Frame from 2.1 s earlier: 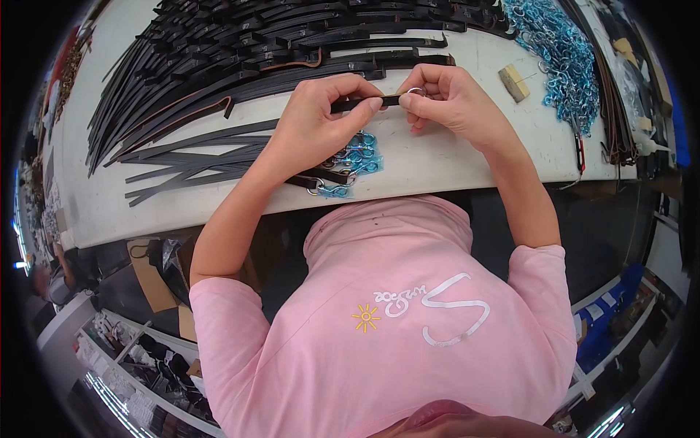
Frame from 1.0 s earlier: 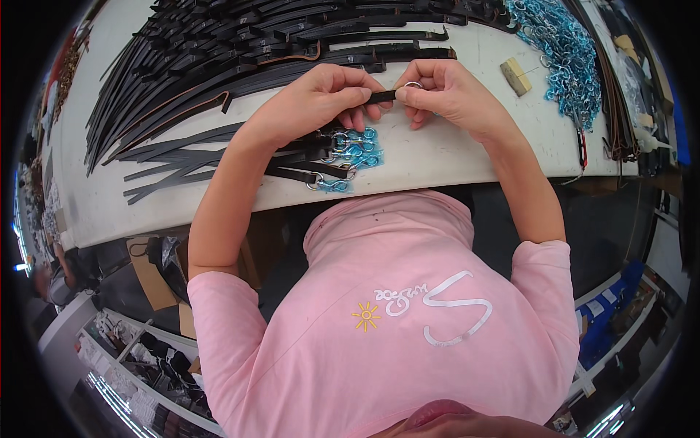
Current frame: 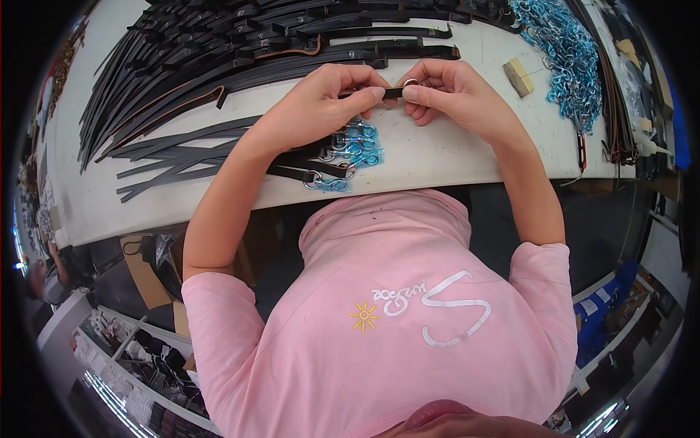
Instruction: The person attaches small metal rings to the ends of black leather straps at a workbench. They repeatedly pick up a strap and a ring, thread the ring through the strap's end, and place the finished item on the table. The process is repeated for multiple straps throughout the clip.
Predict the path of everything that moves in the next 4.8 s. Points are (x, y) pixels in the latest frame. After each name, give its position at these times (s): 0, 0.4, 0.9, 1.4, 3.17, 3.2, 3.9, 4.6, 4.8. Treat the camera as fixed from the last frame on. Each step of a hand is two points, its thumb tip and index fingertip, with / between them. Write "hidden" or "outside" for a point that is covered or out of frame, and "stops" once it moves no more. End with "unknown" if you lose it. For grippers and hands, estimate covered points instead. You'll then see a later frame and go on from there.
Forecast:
black leather strap: (389, 93) (394, 94) (394, 94) (396, 92) (375, 96) (375, 96) (354, 112) stops
metal ring with blue-wrapped clasp: (411, 84) (411, 85) (411, 86) (415, 85) (409, 88) (409, 88) hidden hidden (407, 107)
left hand: (383, 96)/(385, 101) (389, 97)/(386, 100) (393, 97)/(388, 102) (381, 102)/(384, 90) (381, 106)/(378, 92) (381, 106)/(378, 92) (369, 125)/(366, 106) (365, 124)/(362, 108) (365, 126)/(362, 111)
right hand: (406, 92)/(402, 95) (404, 93)/(402, 95) (403, 91)/(403, 96) (410, 89)/(406, 99) (404, 94)/(398, 95) (404, 94)/(399, 96) (387, 109)/(391, 120) (382, 108)/(388, 122) (378, 113)/(389, 117)

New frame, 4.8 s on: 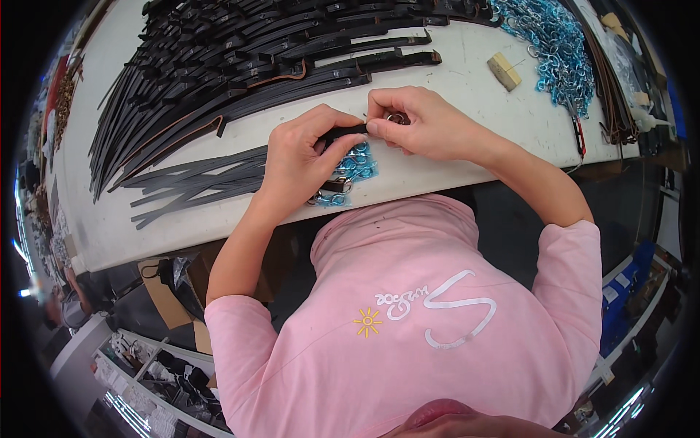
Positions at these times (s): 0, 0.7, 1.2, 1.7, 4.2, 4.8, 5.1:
black leather strap: (346, 130) (361, 121) (361, 123) (360, 125) (369, 122) stops
left hand: (358, 141)/(354, 127) (364, 132)/(363, 117) (363, 133)/(361, 118) (364, 136)/(363, 121) (366, 124)/(368, 128) stops
right hand: (370, 127)/(381, 130) (385, 116)/(383, 121) (386, 116)/(384, 123) (381, 123)/(383, 127) unknown

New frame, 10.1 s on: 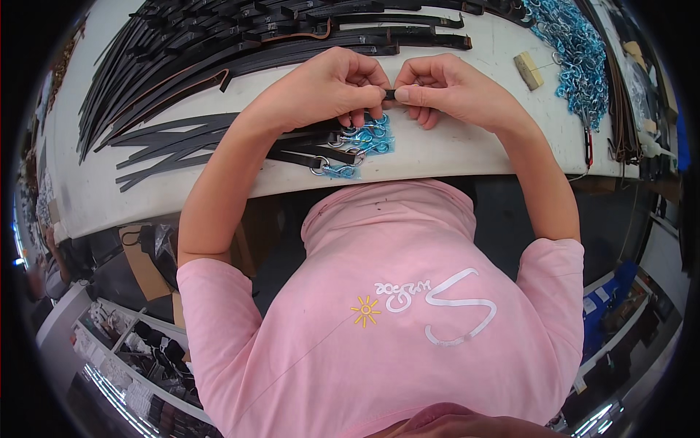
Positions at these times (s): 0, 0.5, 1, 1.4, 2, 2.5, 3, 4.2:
left hand: (383, 96)/(386, 101) (385, 96)/(384, 103) (383, 97)/(385, 102) (383, 97)/(383, 103) (385, 90)/(385, 104) (385, 89)/(385, 102) (385, 90)/(384, 100) (391, 85)/(383, 101)

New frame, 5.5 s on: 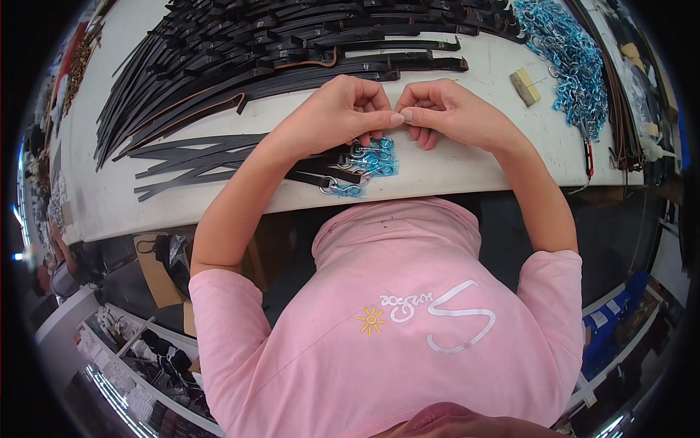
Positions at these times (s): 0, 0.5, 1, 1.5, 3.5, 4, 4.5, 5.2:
black leather strap: (392, 113) (393, 114) (386, 109) (370, 110) (371, 113) (389, 112) stops
left hand: (395, 119)/(387, 126) (388, 117)/(387, 120) (384, 116)/(385, 110) (392, 109)/(383, 116) (380, 119)/(385, 109) (382, 114)/(385, 113) (385, 110)/(387, 118) (372, 115)/(376, 106)
right hand: (400, 115)/(402, 124) (400, 113)/(400, 119) (406, 115)/(399, 107) (404, 113)/(402, 105) (406, 107)/(402, 105) (400, 111)/(401, 109) stops

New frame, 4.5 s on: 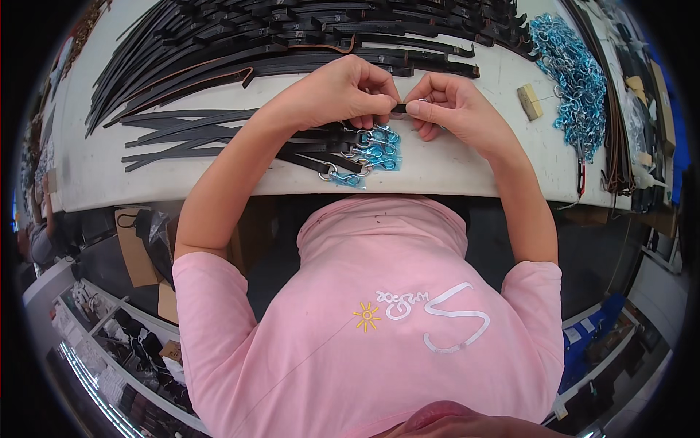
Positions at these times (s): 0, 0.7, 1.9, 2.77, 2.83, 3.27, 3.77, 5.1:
left hand: (395, 104)/(394, 113) (381, 107)/(386, 98) (374, 120)/(384, 113) (393, 105)/(394, 109) (393, 105)/(393, 109) (396, 101)/(395, 108) (397, 104)/(394, 111) (390, 108)/(391, 112)

